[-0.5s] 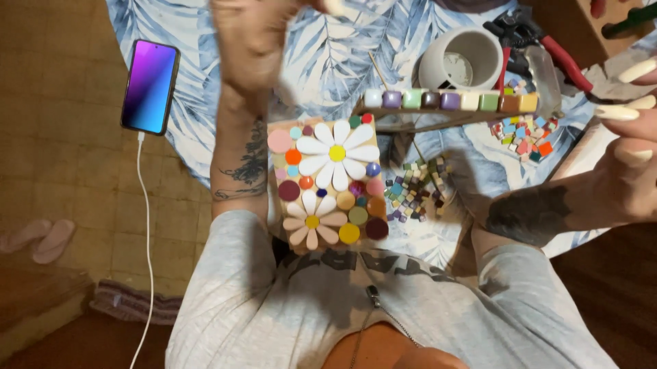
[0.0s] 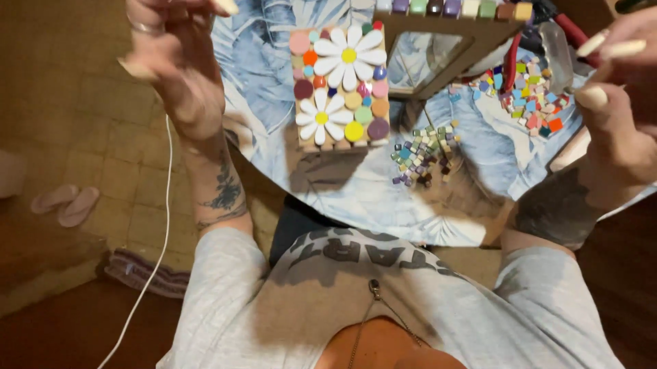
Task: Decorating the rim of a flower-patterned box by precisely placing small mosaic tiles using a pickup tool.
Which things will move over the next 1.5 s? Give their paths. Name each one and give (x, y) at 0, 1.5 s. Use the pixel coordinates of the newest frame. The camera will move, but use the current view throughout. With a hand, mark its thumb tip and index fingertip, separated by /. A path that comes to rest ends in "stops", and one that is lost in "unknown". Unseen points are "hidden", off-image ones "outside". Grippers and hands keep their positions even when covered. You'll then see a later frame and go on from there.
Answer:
daisy-patterned mosaic box: (340, 87) (340, 109)
wooden mirror frame with tiled edge: (438, 45) (436, 84)
left hand: (145, 72)/outside (334, 156)/(282, 78)
right hand: (594, 78)/(597, 65) (448, 103)/(453, 100)

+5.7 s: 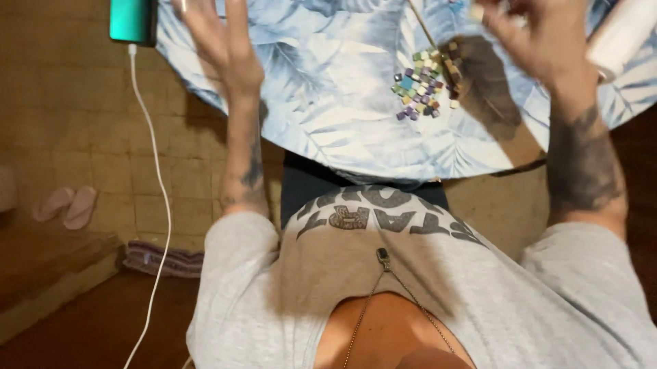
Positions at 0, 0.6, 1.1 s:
thin pickup tool stick: (427, 35) (432, 29) (550, 68)
left hand: (244, 12)/outside (393, 111)/(397, 91) (400, 106)/(403, 88)
right hand: (484, 25)/(482, 23) (460, 73)/(474, 77) (544, 114)/(541, 124)

